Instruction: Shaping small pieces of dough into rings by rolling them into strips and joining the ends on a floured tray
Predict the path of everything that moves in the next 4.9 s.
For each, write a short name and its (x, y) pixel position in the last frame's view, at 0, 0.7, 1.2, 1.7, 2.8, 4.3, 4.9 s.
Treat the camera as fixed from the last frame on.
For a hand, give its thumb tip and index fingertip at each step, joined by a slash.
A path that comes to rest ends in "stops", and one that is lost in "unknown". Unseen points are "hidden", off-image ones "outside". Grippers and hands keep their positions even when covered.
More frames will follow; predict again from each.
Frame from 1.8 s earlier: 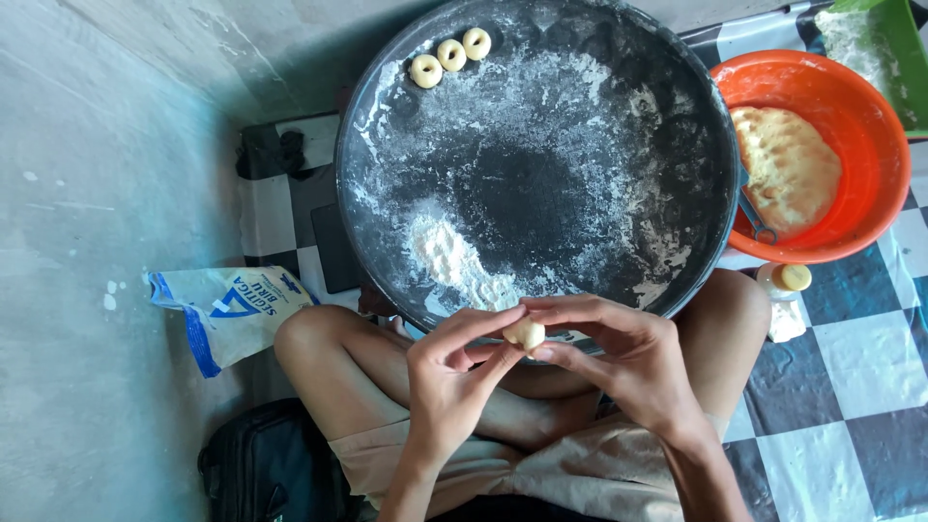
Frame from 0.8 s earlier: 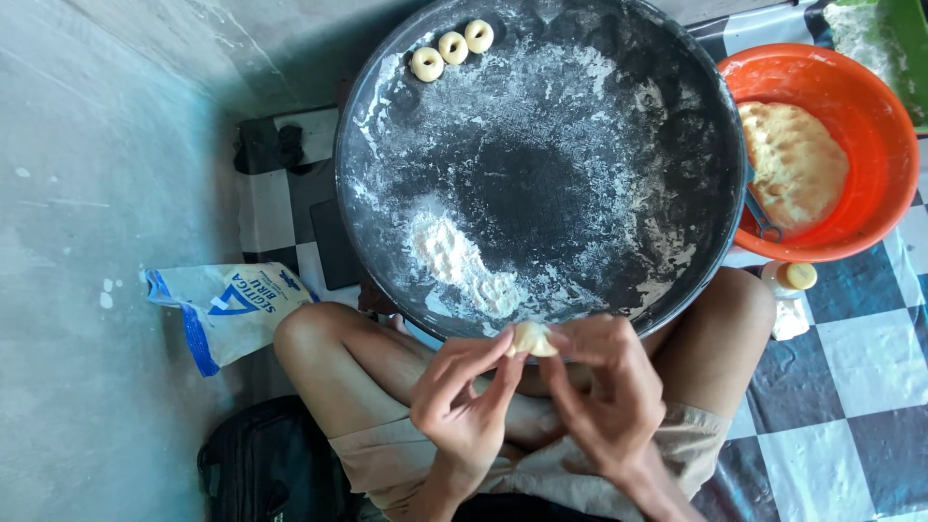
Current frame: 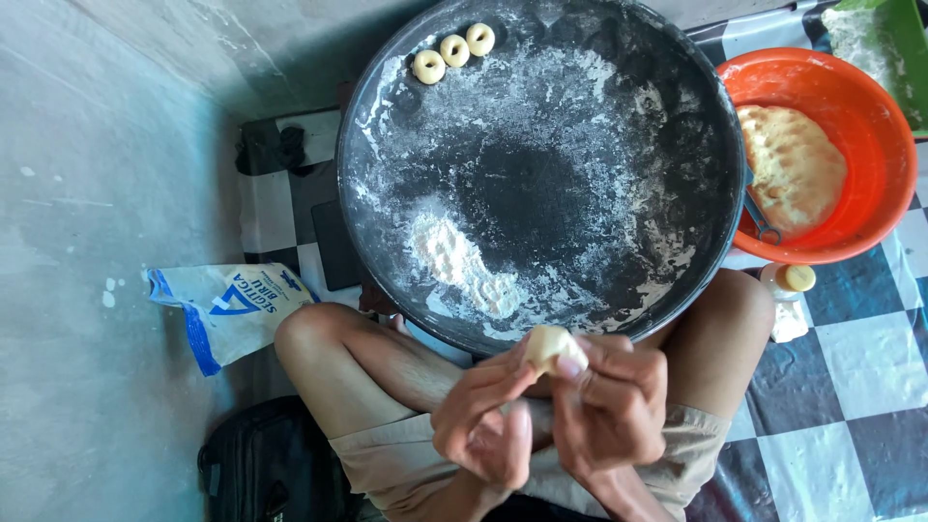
small piece of pale dough: (548, 348) (549, 335) (542, 347) (539, 354) (535, 357) (527, 351) (531, 233)
left hand: (520, 402)/(522, 378) (531, 363)/(512, 340) (529, 364)/(528, 335) (529, 378)/(531, 329) (528, 366)/(523, 336) (513, 362)/(507, 326) (465, 321)/(482, 316)
right hand: (556, 354)/(572, 365) (568, 357)/(589, 336) (544, 363)/(551, 362) (554, 380)/(542, 334) (542, 386)/(555, 332) (541, 374)/(540, 321) (536, 241)/(530, 230)

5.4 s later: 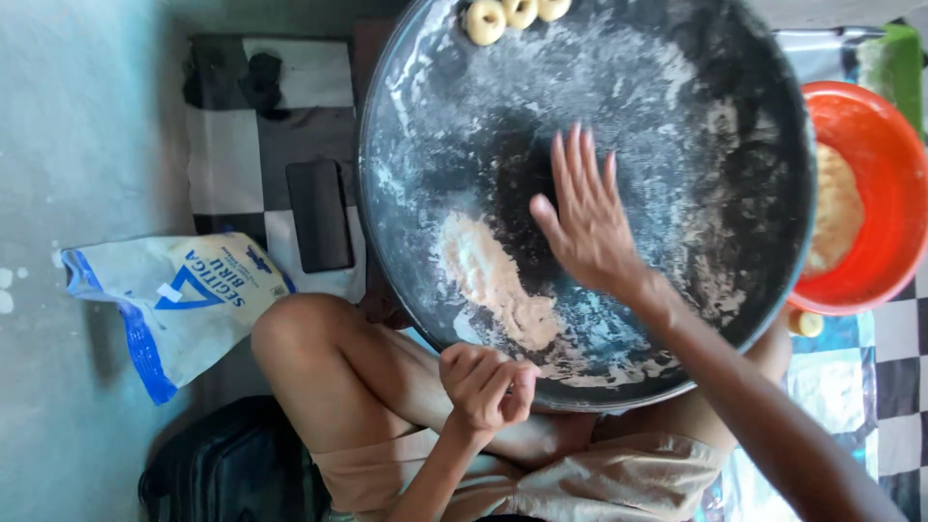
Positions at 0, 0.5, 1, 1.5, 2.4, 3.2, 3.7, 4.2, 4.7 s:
small piece of pale dough: (598, 263) (602, 258) (606, 252) (567, 168) (590, 228) (608, 272) (594, 228) (583, 193) (598, 257)
left hand: (529, 372)/(524, 379) (522, 362)/(513, 384) (527, 367)/(530, 381) (525, 363)/(509, 390) (526, 361)/(505, 384) (525, 361)/(508, 386) (522, 357)/(504, 383) (520, 357)/(504, 389) (528, 361)/(511, 403)
right hand: (530, 200)/(553, 138) (532, 183)/(576, 104) (554, 317)/(590, 233) (523, 113)/(554, 40) (525, 257)/(553, 176) (552, 340)/(573, 254) (508, 245)/(555, 162) (495, 159)/(538, 76) (529, 296)/(530, 231)

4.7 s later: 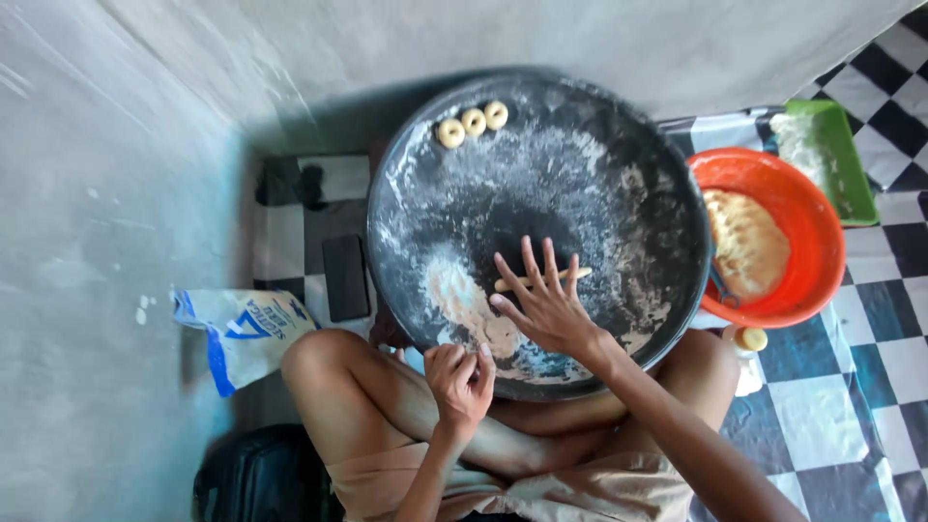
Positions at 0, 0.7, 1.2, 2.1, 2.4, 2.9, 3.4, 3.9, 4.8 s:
small piece of pale dough: (542, 278) (533, 226) (542, 273) (535, 232) (541, 276) (533, 247) (537, 237) (543, 267) (542, 254)
left hand: (483, 345)/(474, 381) (488, 339)/(491, 368) (484, 342)/(483, 369) (485, 339)/(481, 368) (485, 341)/(483, 365) (485, 339)/(484, 362) (484, 338)/(482, 365) stops
right hand: (493, 309)/(493, 263) (488, 212)/(500, 167) (500, 316)/(515, 255) (476, 235)/(488, 185) (494, 323)/(496, 267) (459, 237)/(488, 194) (461, 249)/(485, 194) (472, 307)/(489, 249) (501, 284)/(507, 227)

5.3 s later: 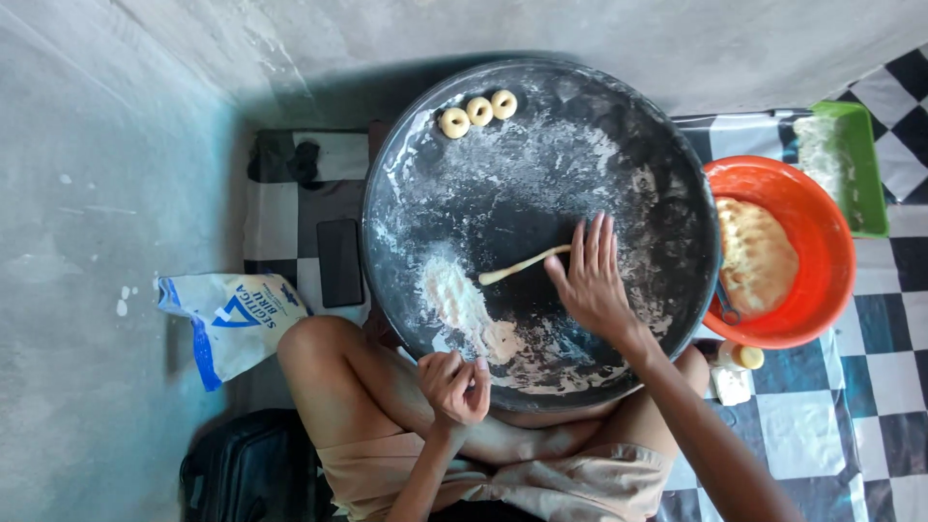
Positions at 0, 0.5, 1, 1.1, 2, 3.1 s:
small piece of pale dough: (548, 254) (537, 240) (544, 270) (544, 273) (544, 265) (540, 247)
right hand: (548, 266)/(583, 221) (537, 240)/(560, 190) (521, 315)/(533, 267) (487, 315)/(506, 267) (472, 304)/(494, 254) (450, 269)/(462, 218)

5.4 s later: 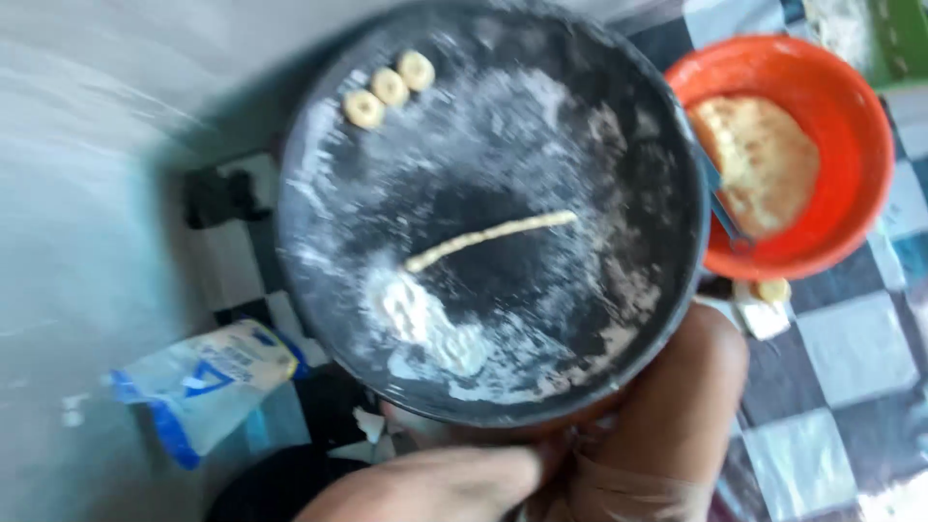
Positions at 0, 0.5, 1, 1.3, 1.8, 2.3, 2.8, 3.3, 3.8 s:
small piece of pale dough: (489, 233) (489, 233) (489, 233) (489, 233) (489, 233) (492, 210) (479, 220) (486, 205) (488, 267)

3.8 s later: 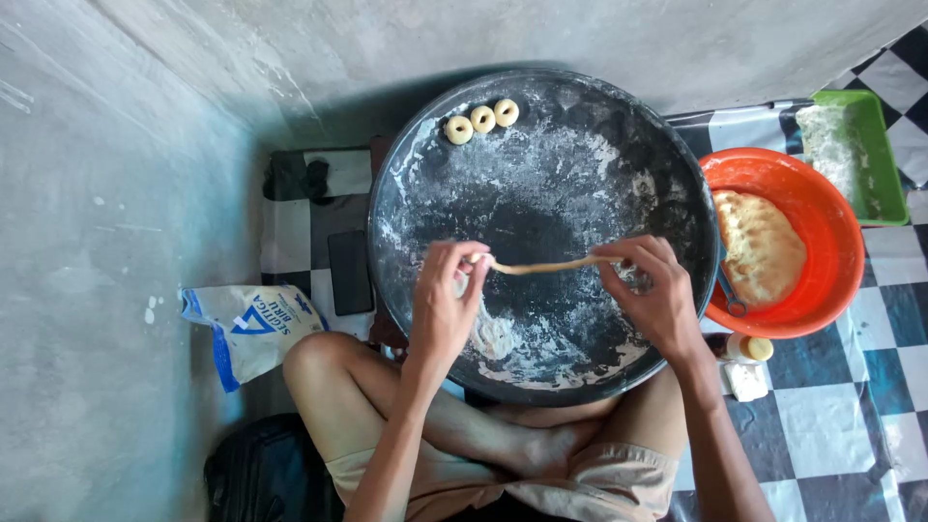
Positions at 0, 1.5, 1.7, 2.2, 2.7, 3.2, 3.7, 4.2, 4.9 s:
small piece of pale dough: (542, 267) (542, 316) (533, 313) (537, 317) (530, 321) (521, 314) (510, 306) (501, 315) (499, 319)
left hand: (488, 261)/(484, 248) (535, 343)/(533, 312) (536, 339)/(528, 312) (539, 338)/(535, 306) (531, 331)/(523, 294) (524, 312)/(523, 288) (506, 303)/(504, 282) (498, 327)/(489, 295) (498, 318)/(489, 316)
right hand: (594, 264)/(593, 250) (554, 316)/(557, 299) (545, 321)/(546, 309) (544, 325)/(548, 306) (536, 325)/(538, 313) (533, 308)/(530, 297) (518, 310)/(520, 292) (514, 333)/(511, 317) (520, 326)/(515, 320)

